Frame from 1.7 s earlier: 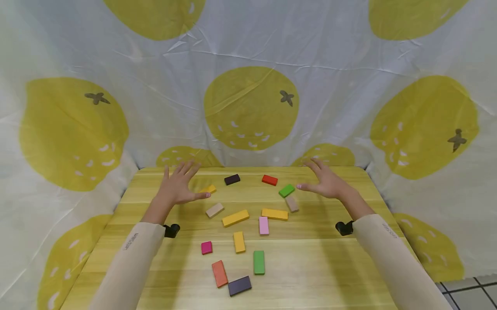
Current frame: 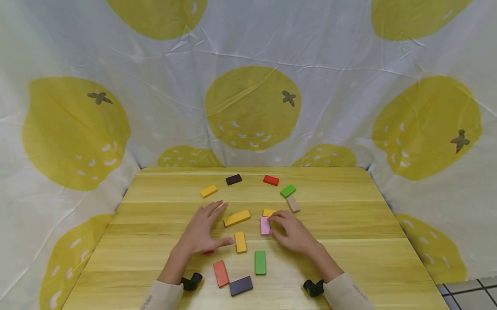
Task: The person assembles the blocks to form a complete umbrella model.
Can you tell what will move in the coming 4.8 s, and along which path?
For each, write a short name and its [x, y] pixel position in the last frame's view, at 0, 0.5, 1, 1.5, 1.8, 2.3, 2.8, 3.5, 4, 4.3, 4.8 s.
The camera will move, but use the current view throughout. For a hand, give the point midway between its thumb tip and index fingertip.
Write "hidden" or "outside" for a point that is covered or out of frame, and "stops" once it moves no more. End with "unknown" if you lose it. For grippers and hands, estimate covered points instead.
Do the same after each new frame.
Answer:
pink block: [265, 226] [263, 225] [259, 222] [257, 220] stops
short yellow block: [241, 242] [241, 242] [241, 242] [241, 242] [241, 242] [241, 242] [244, 241] [253, 239] stops
left hand: [225, 223] [233, 227] [235, 232] [235, 232] [235, 236] [235, 242] [239, 241] [250, 238] [250, 236] [251, 236] [250, 231]
right hand: [264, 228] [260, 229] [256, 226] [254, 223] stops

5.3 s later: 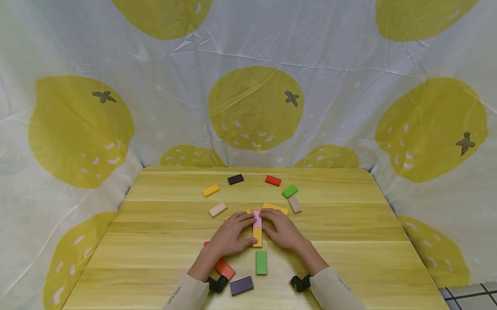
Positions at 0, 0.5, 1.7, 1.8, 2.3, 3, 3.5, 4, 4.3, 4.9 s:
right hand: [255, 222] [255, 222] [257, 259] [257, 260] [254, 256] [255, 254] [255, 254] [255, 253] [255, 253] [261, 236]

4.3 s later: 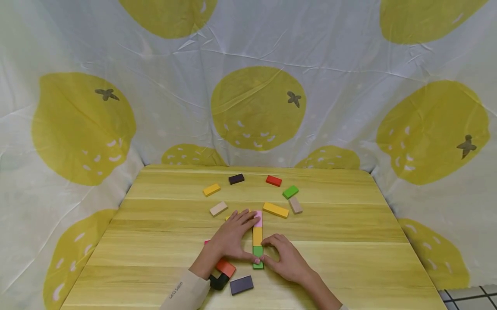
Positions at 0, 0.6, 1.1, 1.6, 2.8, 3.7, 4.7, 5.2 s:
right hand: [256, 252] [262, 235] [268, 216] [268, 208] [259, 210] [258, 211] [254, 224] [254, 226]

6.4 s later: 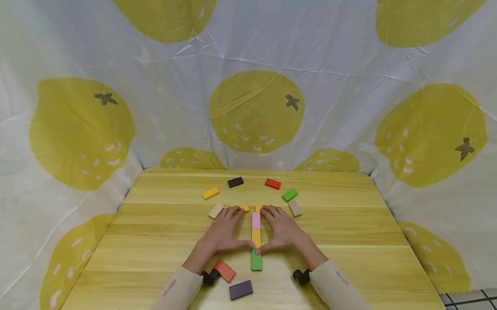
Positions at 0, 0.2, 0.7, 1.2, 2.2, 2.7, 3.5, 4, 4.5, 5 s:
left hand: [244, 227] [245, 225] [248, 226] [249, 227] [249, 227] [248, 228] [256, 234] [256, 234] unknown
right hand: [253, 230] [253, 230] [253, 230] [253, 230] [253, 229] [255, 225] [261, 221] [261, 220] [270, 210] [286, 208]

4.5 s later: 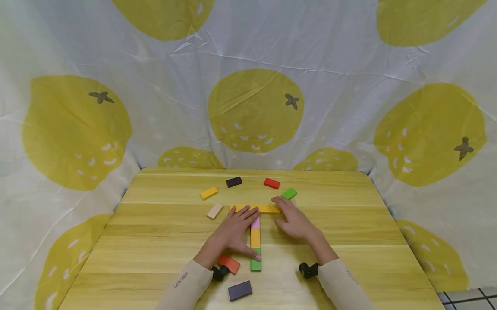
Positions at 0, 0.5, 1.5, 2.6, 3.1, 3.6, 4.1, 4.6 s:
beige wooden block: [293, 208] [292, 208] [284, 205] stops
right hand: [269, 210] [285, 208] [279, 204] [278, 204] [277, 204] [277, 204] [281, 201] [287, 194]

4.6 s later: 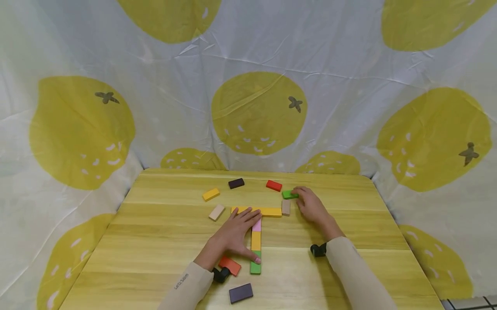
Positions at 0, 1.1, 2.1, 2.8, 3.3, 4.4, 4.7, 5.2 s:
green block: [290, 194] [282, 190] [278, 192] [279, 192] hidden [278, 192] [278, 192] hidden
right hand: [289, 197] [279, 192] [273, 199] [272, 202] unknown

